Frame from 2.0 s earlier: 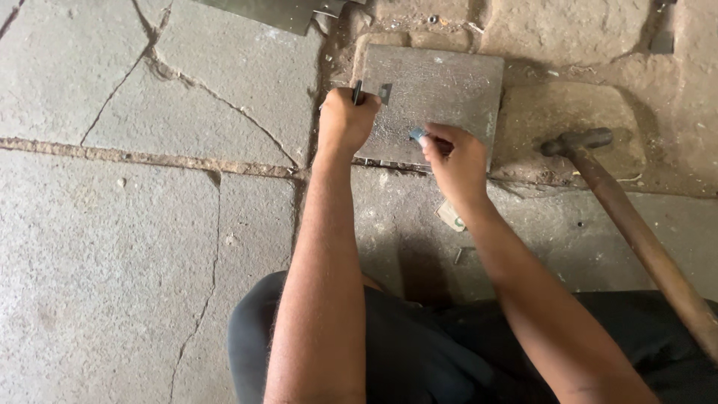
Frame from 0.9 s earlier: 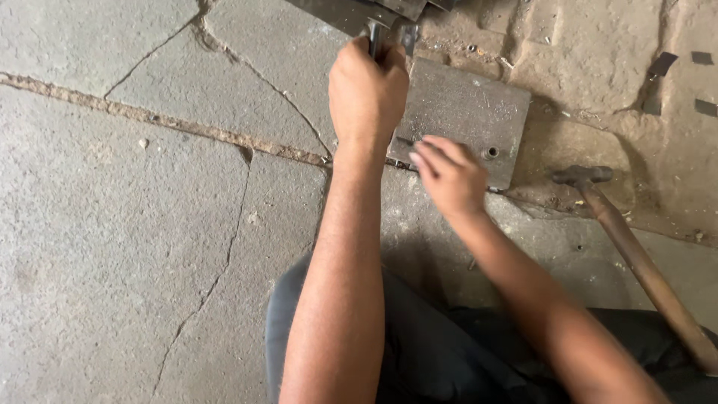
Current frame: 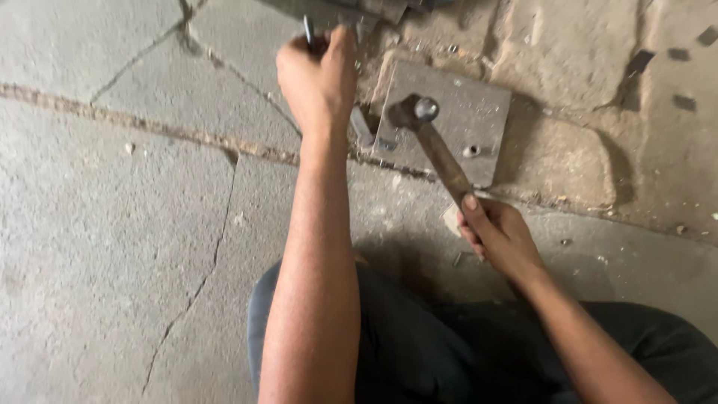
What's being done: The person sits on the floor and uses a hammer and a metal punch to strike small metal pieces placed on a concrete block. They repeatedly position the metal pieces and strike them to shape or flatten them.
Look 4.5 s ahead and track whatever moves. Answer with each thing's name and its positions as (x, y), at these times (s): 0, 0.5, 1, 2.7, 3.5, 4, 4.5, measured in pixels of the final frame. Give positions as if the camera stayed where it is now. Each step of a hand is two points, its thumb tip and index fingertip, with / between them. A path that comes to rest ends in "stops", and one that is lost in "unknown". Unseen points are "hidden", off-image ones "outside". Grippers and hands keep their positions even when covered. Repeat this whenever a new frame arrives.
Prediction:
ball-peen hammer with wooden handle: (451, 174) (432, 184) (428, 182) (612, 273) stops
thin dark metal punch: (311, 37) (312, 31) (319, 36) (287, 109) (296, 62) (305, 67) (323, 73)
small bluish sheet metal piece: (387, 144) hidden hidden hidden (369, 167) (419, 174) (409, 163)
small gray sheet metal piece: (361, 25) (358, 18) (360, 19) (325, 100) (337, 40) (346, 52) (366, 70)
left hand: (341, 31)/(336, 52) (342, 22)/(342, 46) (349, 29)/(348, 51) (309, 111)/(312, 103) (323, 49)/(326, 38) (335, 58)/(337, 50) (356, 77)/(352, 66)
right hand: (469, 203)/(464, 232) (446, 200)/(447, 229) (439, 197)/(440, 225) (390, 209)/(385, 192) (377, 174)/(381, 167) (422, 185)/(424, 180) (417, 170)/(419, 164)

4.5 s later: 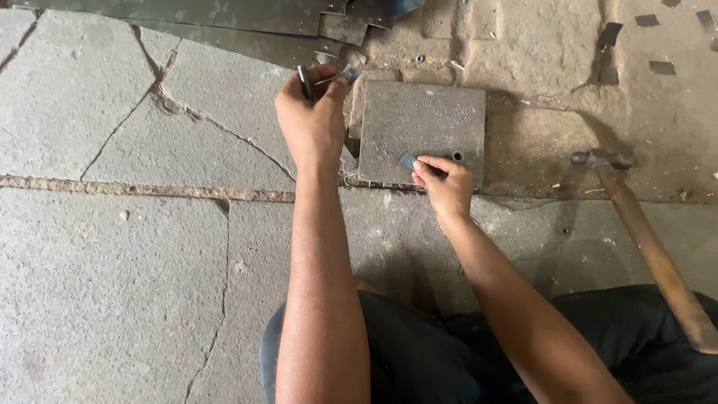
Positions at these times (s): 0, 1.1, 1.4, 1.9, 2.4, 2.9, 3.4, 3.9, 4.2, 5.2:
small gray sheet metal piece: (349, 74) (362, 89) (360, 89) stops
left hand: (340, 84)/(334, 73) (350, 94)/(342, 84) stops

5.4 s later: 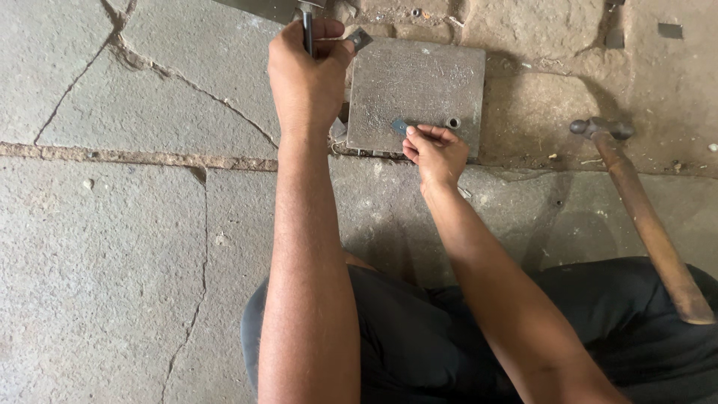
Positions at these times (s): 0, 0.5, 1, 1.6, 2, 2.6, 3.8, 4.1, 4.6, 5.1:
ball-peen hammer with wooden handle: (642, 209) (642, 209) (642, 209) (642, 209) (642, 209) (634, 169) (426, 150) (418, 153) (575, 167) (596, 207)
thin dark metal punch: (307, 35) (303, 30) (384, 108) (295, 15) (305, 17) (306, 29) (299, 19) (299, 25) (342, 113) (350, 117)
small bluish sheet metal piece: (401, 127) (400, 126) (420, 144) (387, 128) (390, 112) (406, 133) stops
small gray sheet metal piece: (359, 39) (356, 35) (412, 138) hidden hidden (372, 126) (372, 126) (372, 126) hidden hidden
left hand: (346, 43)/(336, 32) (342, 41)/(332, 29) (406, 146)/(400, 123) (344, 2)/(332, 19) outside/(338, 13) (355, 13)/(341, 31) (339, 6)/(332, 19) (338, 8)/(325, 17) (373, 136)/(339, 116) (370, 139)/(355, 129)
right hand: (412, 130)/(416, 128) (414, 132)/(419, 127) (434, 157)/(427, 142) (378, 145)/(367, 135) (380, 129)/(361, 115) (613, 181)/(634, 176) (434, 176)/(431, 169) (428, 179)/(420, 175) (577, 188)/(595, 169) (528, 176)/(542, 147)

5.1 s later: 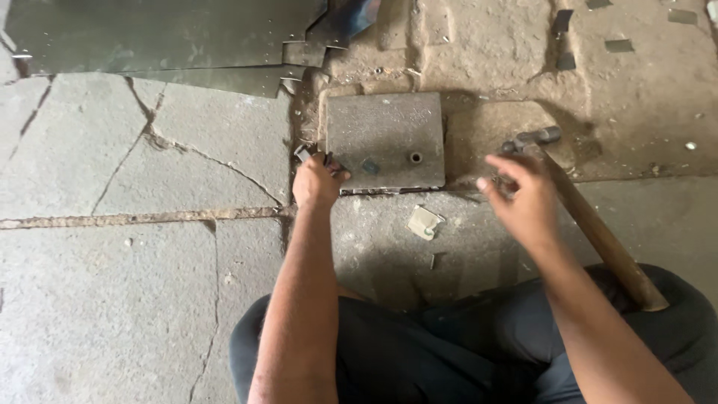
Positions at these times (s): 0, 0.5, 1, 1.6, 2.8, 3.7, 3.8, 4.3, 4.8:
small gray sheet metal piece: hidden hidden (366, 163) (365, 166) (362, 171) stops
left hand: (347, 176)/(334, 170) (349, 173)/(333, 168) (365, 163)/(361, 156) (359, 164)/(355, 158) (353, 171)/(347, 168) (353, 170)/(343, 166) (353, 175)/(346, 167) stops
right hand: (479, 188)/(488, 160) (451, 201)/(454, 178) (366, 177)/(371, 160) (369, 173)/(375, 162) (362, 179)/(370, 167) (368, 179)/(371, 168) (368, 179)/(370, 166) (372, 177)/(373, 169) (368, 183)/(373, 178)

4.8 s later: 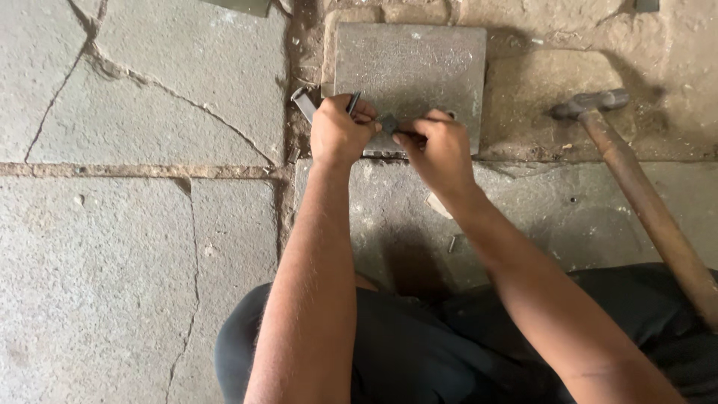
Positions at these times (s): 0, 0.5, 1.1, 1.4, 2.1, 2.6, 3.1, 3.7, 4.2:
ball-peen hammer with wooden handle: (639, 189) (639, 189) (639, 189) (639, 189) (639, 189) (639, 189) (639, 189) (671, 172) (500, 177)
thin dark metal punch: (352, 105) (353, 103) (347, 102) (348, 100) (346, 98) (348, 96) (335, 91) (454, 258) (431, 251)
small bluish sheet metal piece: (389, 123) (389, 123) (388, 125) (391, 122) (390, 122) (391, 120) (401, 111) stops
small gray sheet metal piece: (385, 122) (385, 121) (384, 123) (386, 121) (384, 121) (386, 119) (398, 111) stops
left hand: (378, 127)/(370, 113) (379, 125)/(368, 114) (374, 124)/(365, 112) (375, 122)/(365, 110) (373, 121)/(365, 108) (376, 119)/(367, 107) (374, 99)/(364, 89) (447, 240)/(438, 219) (421, 207)/(372, 139)
right hand: (397, 138)/(402, 131) (396, 137)/(397, 132) (390, 140)/(394, 127) (387, 140)/(396, 108) (384, 141)/(394, 113) (386, 136)/(396, 115) (454, 134)/(469, 92) (643, 190)/(665, 188) (502, 188)/(503, 203)

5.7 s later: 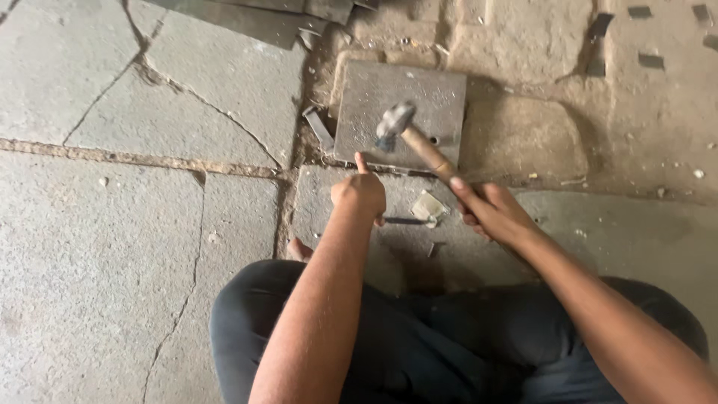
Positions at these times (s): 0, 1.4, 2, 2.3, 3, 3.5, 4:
ball-peen hammer with wooden handle: (444, 171) (495, 168) (449, 181) (478, 143) (461, 170) (570, 188) (600, 224)
small bluish sheet metal piece: (386, 144) (386, 144) (386, 144) (386, 144) (386, 144) (397, 147) (453, 172)
small gray sheet metal piece: (384, 144) (384, 144) (384, 144) (384, 144) hidden hidden (432, 172)
left hand: (381, 221)/(354, 153) (384, 220)/(356, 158) (377, 211)/(359, 155) (375, 211)/(359, 157) (381, 195)/(367, 148) (395, 154)/(394, 128) (439, 175)/(432, 173)
right hand: (458, 179)/(467, 212) (495, 203)/(484, 218) (464, 193)/(466, 216) (497, 183)/(480, 211) (472, 183)/(474, 208) (567, 199)/(585, 199) (464, 201)/(459, 185)

